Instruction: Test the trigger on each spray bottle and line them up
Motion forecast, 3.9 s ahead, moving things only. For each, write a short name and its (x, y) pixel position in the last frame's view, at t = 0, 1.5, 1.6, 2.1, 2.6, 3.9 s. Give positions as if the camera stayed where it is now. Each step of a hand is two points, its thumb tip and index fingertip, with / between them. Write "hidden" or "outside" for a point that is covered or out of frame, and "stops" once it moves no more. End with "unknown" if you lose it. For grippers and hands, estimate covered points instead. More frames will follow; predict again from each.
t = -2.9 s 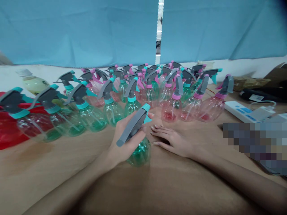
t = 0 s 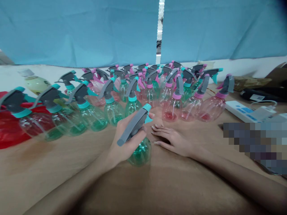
green spray bottle: (140, 145) (140, 145) (141, 144) (144, 143) (156, 127) (152, 105)
left hand: (144, 130)/(151, 118) (143, 127)/(147, 125) (145, 126)/(149, 120) (151, 122)/(153, 115) (168, 106)/(165, 99) (144, 137)/(147, 131)
right hand: (157, 145)/(150, 133) (156, 144)/(151, 133) (156, 144)/(151, 133) (158, 157)/(153, 135) (150, 138)/(155, 113) (150, 109)/(156, 91)

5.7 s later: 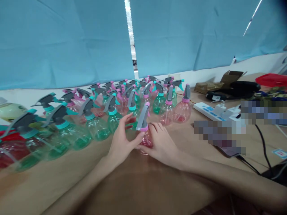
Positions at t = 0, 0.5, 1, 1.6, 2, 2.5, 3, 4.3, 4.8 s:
pink spray bottle: (144, 136) (119, 157) (103, 159) (105, 159) (106, 158) stops
left hand: (142, 132)/(133, 115) (129, 135)/(128, 121) (109, 141)/(116, 132) (109, 143)/(115, 140) unknown
right hand: (137, 146)/(144, 131) (107, 182)/(120, 145) (129, 171)/(128, 144) (133, 172)/(126, 149) (133, 158)/(128, 149) (135, 153)/(132, 144) (135, 153)/(131, 144) unknown

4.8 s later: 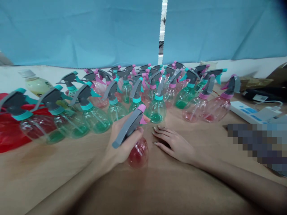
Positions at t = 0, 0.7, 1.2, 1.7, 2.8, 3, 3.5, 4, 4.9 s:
left hand: (141, 128)/(146, 124) (141, 128)/(146, 122) (142, 128)/(146, 121) (142, 127)/(147, 120) (141, 132)/(145, 130) (140, 131)/(144, 129) (141, 127)/(146, 124) stops

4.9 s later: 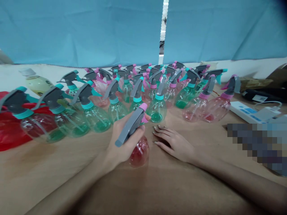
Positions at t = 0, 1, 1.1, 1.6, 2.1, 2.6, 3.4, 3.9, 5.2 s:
pink spray bottle: (139, 146) (138, 146) (138, 146) (138, 146) (138, 146) (138, 146) (139, 147) (138, 147) (190, 131)
left hand: (143, 127)/(148, 122) (142, 127)/(146, 124) (143, 126)/(147, 121) (143, 127)/(147, 120) (143, 126)/(148, 120) (143, 126)/(147, 121) (142, 128)/(143, 129) (142, 128)/(146, 126) (205, 109)/(202, 104)
right hand: (157, 144)/(152, 134) (157, 145)/(152, 134) (157, 145)/(152, 134) (157, 144)/(152, 134) (157, 144)/(152, 134) (157, 145)/(152, 134) (157, 144)/(152, 134) (157, 146)/(152, 134) (182, 144)/(183, 117)

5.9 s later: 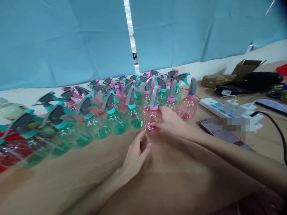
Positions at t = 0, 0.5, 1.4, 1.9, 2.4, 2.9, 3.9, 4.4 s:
pink spray bottle: (153, 116) (151, 111) stops
pale pink spray bottle: (171, 105) (171, 105) (171, 105) (170, 108) (168, 129) (142, 150) (120, 159) (120, 157)
left hand: (149, 143)/(147, 130) (148, 145)/(148, 134) (150, 140)/(151, 134) (158, 136)/(158, 130) (168, 126)/(160, 110) (146, 132)/(145, 120) (118, 141)/(123, 140) (119, 140)/(123, 139)
right hand: (152, 123)/(155, 111) (153, 116)/(152, 102) (173, 107)/(177, 98) (167, 106)/(171, 98) (167, 129)/(168, 116) (131, 164)/(137, 142) (141, 161)/(137, 142) (143, 158)/(138, 141)

